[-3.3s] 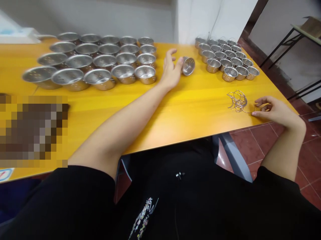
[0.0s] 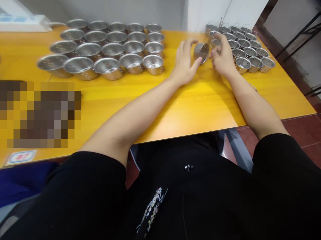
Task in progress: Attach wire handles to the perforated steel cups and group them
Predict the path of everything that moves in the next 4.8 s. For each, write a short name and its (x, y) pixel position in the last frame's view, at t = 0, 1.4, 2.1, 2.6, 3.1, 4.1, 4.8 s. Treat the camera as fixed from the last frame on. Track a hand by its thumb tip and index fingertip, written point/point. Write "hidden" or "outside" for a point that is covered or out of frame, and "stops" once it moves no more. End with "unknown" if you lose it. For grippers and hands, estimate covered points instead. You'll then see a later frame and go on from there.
perforated steel cup: (202, 53) (195, 59) (199, 93) (230, 119) (233, 136) (178, 83) (178, 83)
left hand: (200, 64)/(199, 44) (189, 60)/(186, 33) (219, 68)/(225, 57) (217, 118)/(229, 105) (228, 126)/(235, 135) (180, 84)/(181, 77) (176, 86)/(181, 77)
right hand: (189, 63)/(192, 62) (203, 67)/(203, 58) (213, 58)/(208, 52) (218, 63)/(207, 55) (222, 45)/(218, 34) (197, 74)/(198, 71) (196, 75)/(197, 72)

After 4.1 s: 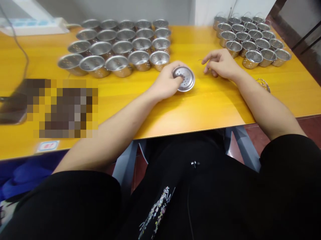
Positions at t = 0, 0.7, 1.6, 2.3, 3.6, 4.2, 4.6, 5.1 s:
perforated steel cup: (184, 79) (183, 79) (185, 77) (187, 77) (201, 77) (189, 77) (186, 78) (176, 78)
left hand: (186, 80)/(187, 72) (182, 82)/(187, 73) (186, 80)/(189, 61) (192, 90)/(188, 63) (200, 97)/(198, 63) (188, 75)/(188, 58) (188, 63)/(185, 58) (169, 50)/(171, 54)
right hand: (203, 69)/(205, 66) (203, 71)/(204, 68) (202, 71)/(203, 67) (197, 73)/(202, 66) (202, 73)/(203, 69) (203, 68)/(206, 65) (200, 68)/(204, 64) (198, 62)/(203, 62)

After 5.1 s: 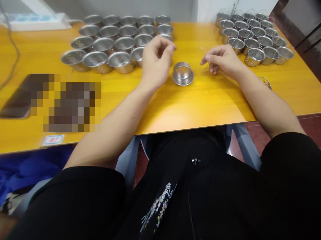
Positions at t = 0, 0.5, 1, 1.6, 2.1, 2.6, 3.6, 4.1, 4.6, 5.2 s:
perforated steel cup: (183, 74) (183, 74) (183, 74) (183, 74) (183, 74) (187, 74) (193, 73) stops
curved wire handle: (205, 58) (203, 58) (187, 88) (181, 92) (193, 79) (199, 63) (199, 78) stops
left hand: (172, 46)/(174, 51) (157, 34)/(162, 37) (171, 42)/(170, 46) (170, 45)/(172, 48) (178, 51)/(176, 54) (180, 50)/(178, 54) (180, 53)/(179, 56) (179, 50)/(179, 56) (179, 52)/(179, 55) (185, 65)/(183, 52)
right hand: (200, 59)/(205, 60) (195, 64)/(201, 64) (178, 88)/(186, 86) (169, 85)/(180, 87) (185, 84)/(194, 83) (193, 74)/(202, 71) (194, 83)/(201, 81) (193, 84)/(200, 81) (194, 85)/(200, 83) (190, 78)/(200, 83)

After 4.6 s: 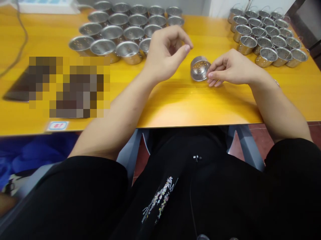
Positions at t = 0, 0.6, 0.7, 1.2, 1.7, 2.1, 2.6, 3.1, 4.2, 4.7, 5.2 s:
perforated steel cup: (200, 69) (201, 68) (202, 68) (202, 68) (196, 69) (194, 63) (195, 62) (194, 64) stops
curved wire handle: (206, 73) (206, 72) (205, 72) (203, 70) (199, 70) (199, 75) (201, 67) (199, 75) (197, 80) hidden hidden
left hand: (190, 46)/(189, 50) (195, 60)/(193, 46) (197, 69)/(198, 43) (200, 76)/(205, 61) (200, 83)/(202, 64) (199, 76)/(201, 53) (204, 77)/(202, 53) (205, 70)/(200, 55) (203, 79)/(199, 59) (206, 78)/(200, 61) (208, 78)/(200, 62)
right hand: (201, 82)/(207, 80) (198, 74)/(207, 81) (197, 73)/(206, 81) (193, 77)/(205, 82) (191, 79)/(203, 84) (187, 83)/(202, 85) (187, 71)/(204, 83) (186, 76)/(203, 87) (190, 85)/(201, 89) (193, 87)/(200, 89) (191, 83)/(199, 86)

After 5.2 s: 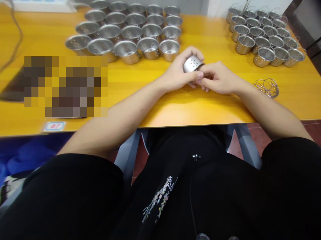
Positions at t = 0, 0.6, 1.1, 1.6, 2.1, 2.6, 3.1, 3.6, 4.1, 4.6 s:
left hand: (206, 78)/(199, 62) (205, 73)/(199, 60) (205, 70)/(198, 57) (206, 77)/(201, 60) (209, 70)/(199, 60) (210, 72)/(197, 60) (206, 77)/(199, 62) (207, 76)/(198, 58) (205, 74)/(200, 53) (211, 77)/(200, 55)
right hand: (190, 83)/(198, 86) (191, 78)/(201, 83) (190, 83)/(200, 89) (190, 88)/(196, 92) (188, 82)/(196, 89) (188, 85)/(196, 90) (192, 87)/(198, 92) (190, 80)/(199, 88) (188, 70)/(201, 75) (198, 64)/(201, 73)

